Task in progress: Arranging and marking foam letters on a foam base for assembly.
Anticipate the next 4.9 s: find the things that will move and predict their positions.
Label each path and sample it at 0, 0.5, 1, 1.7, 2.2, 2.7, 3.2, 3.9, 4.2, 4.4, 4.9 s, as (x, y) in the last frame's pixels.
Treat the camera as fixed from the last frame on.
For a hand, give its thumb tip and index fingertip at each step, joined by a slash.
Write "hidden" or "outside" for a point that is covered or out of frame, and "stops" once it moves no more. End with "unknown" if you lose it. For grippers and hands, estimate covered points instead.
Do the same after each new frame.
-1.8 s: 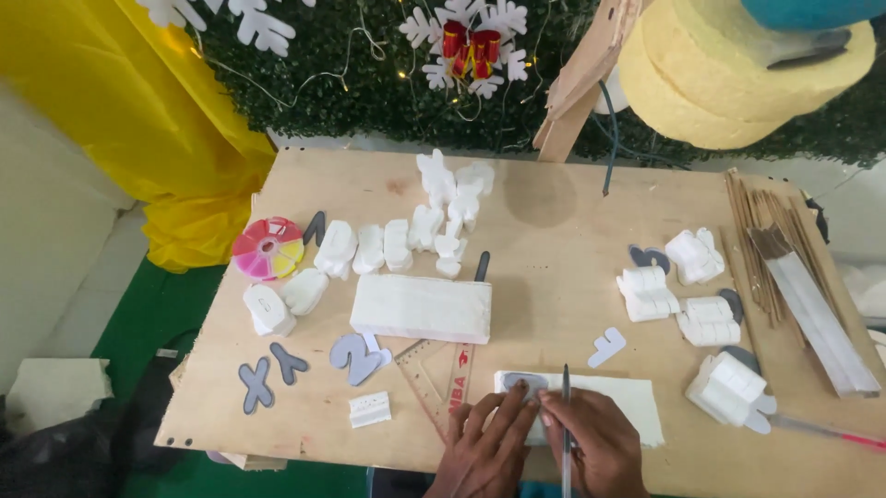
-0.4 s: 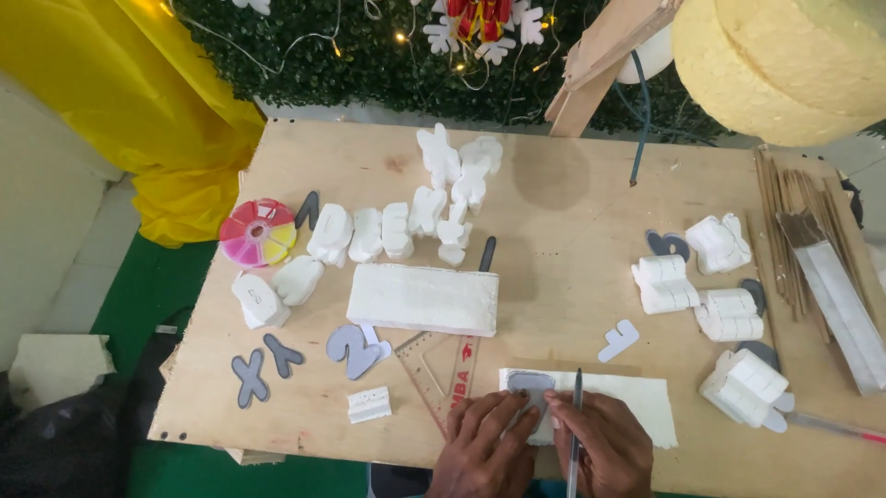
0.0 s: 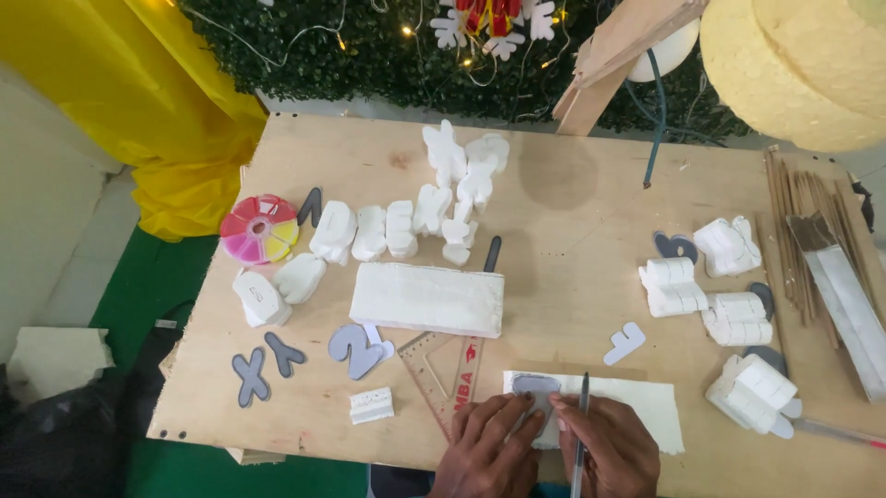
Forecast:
black ballpoint pen: (580, 443) (578, 443) (601, 449) (642, 445) (625, 456) (597, 441) (585, 449) (582, 447) (589, 449) (591, 449) (601, 444)
left hand: (534, 441)/(541, 415) (534, 445)/(539, 415) (528, 454)/(539, 414) (513, 469)/(539, 413) (504, 461)/(540, 383) (507, 469)/(541, 374) (501, 462)/(534, 362) (496, 449)/(532, 362) (495, 447)/(535, 365) stops
right hand: (565, 408)/(556, 404) (560, 420)/(559, 406) (579, 421)/(573, 402) (591, 417)/(593, 396) (569, 434)/(573, 409) (548, 430)/(549, 410) (538, 429)/(543, 410) (538, 426)/(541, 412) (543, 430)/(546, 415) (546, 430)/(549, 414) (555, 426)/(558, 412)

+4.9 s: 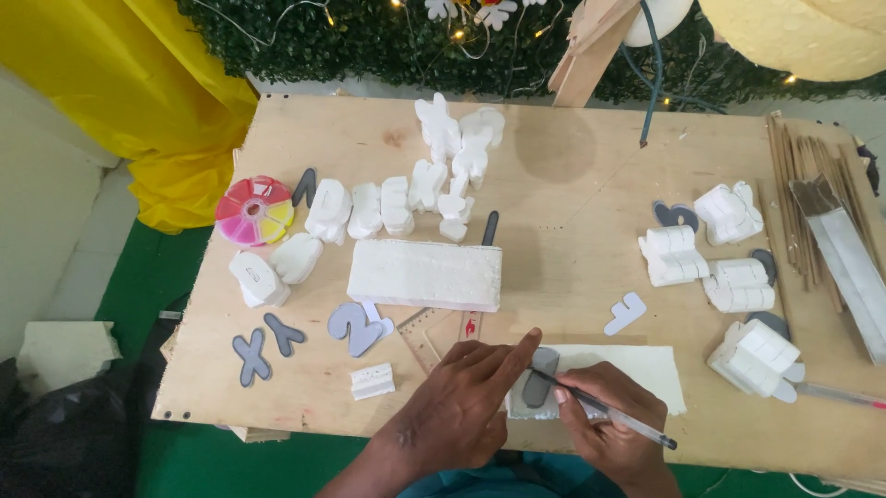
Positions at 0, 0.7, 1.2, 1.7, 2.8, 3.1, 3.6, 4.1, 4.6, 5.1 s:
black ballpoint pen: (602, 407) (603, 414) (599, 426) (594, 432) (594, 434) (591, 439) (582, 453) (591, 449) (590, 453) (613, 412)
left hand: (495, 409)/(535, 336) (516, 431)/(544, 348) (526, 408)/(543, 360) (526, 407)/(542, 358) (527, 415)/(541, 358) (527, 414)/(543, 367) stops
right hand: (556, 392)/(559, 378) (556, 395)/(560, 379) (554, 395)/(558, 386) (550, 404)/(552, 393) (546, 405)/(550, 396) (546, 408)/(551, 399) (533, 420)/(544, 407) (543, 414)/(548, 405) (542, 421)/(546, 416) (561, 407)/(552, 398)

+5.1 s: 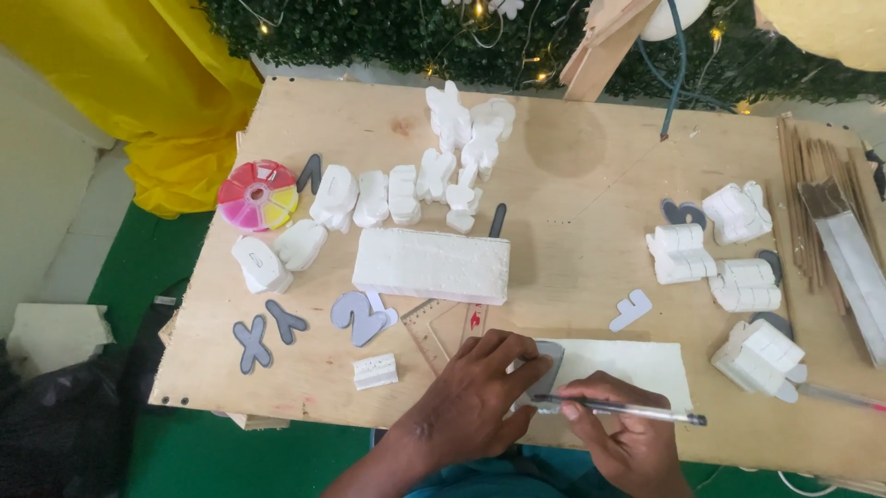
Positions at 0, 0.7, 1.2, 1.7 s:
black ballpoint pen: (617, 408) (610, 385) (604, 392) (605, 395)
right hand: (565, 403)/(556, 393) (559, 382)/(555, 379) (556, 391)/(550, 387) (556, 390)/(553, 385)

